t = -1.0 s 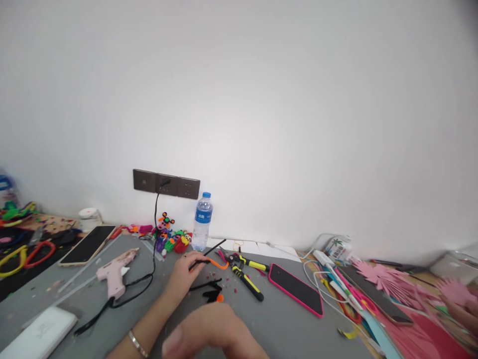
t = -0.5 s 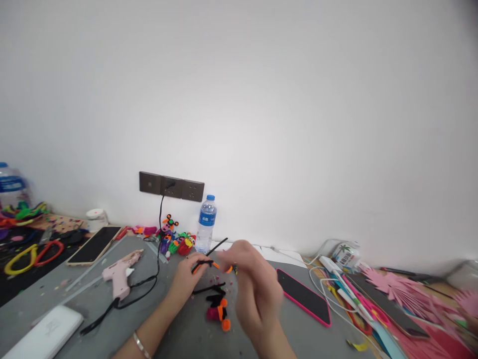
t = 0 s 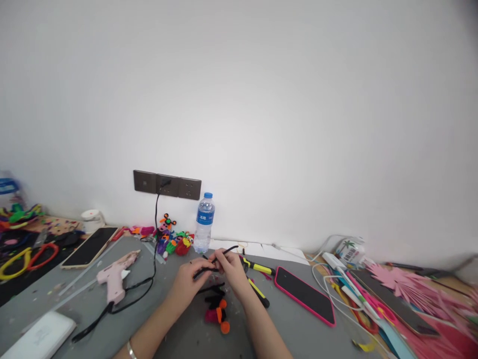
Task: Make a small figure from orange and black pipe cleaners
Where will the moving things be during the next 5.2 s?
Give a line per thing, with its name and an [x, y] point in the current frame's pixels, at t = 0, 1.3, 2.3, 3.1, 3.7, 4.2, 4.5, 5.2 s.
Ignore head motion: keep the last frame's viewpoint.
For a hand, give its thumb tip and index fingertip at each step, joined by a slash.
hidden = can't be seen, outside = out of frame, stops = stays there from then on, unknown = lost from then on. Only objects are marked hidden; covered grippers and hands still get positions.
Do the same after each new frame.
long black pipe cleaner: [217, 258] [227, 264] [227, 262] [226, 256] [232, 256] [225, 265] [224, 258] [222, 262]
left hand: [209, 271]/[216, 269] [212, 270]/[214, 267] [208, 261]/[207, 263] [212, 268]/[213, 269] [212, 266]/[216, 268] [210, 261]/[207, 270] [213, 265]/[209, 276] [220, 281]/[218, 289]
right hand: [217, 249]/[211, 260] [214, 260]/[219, 266] [218, 262]/[216, 263] [225, 256]/[223, 261] [222, 258]/[223, 258] [212, 265]/[214, 267] [217, 262]/[217, 263] [218, 271]/[218, 270]

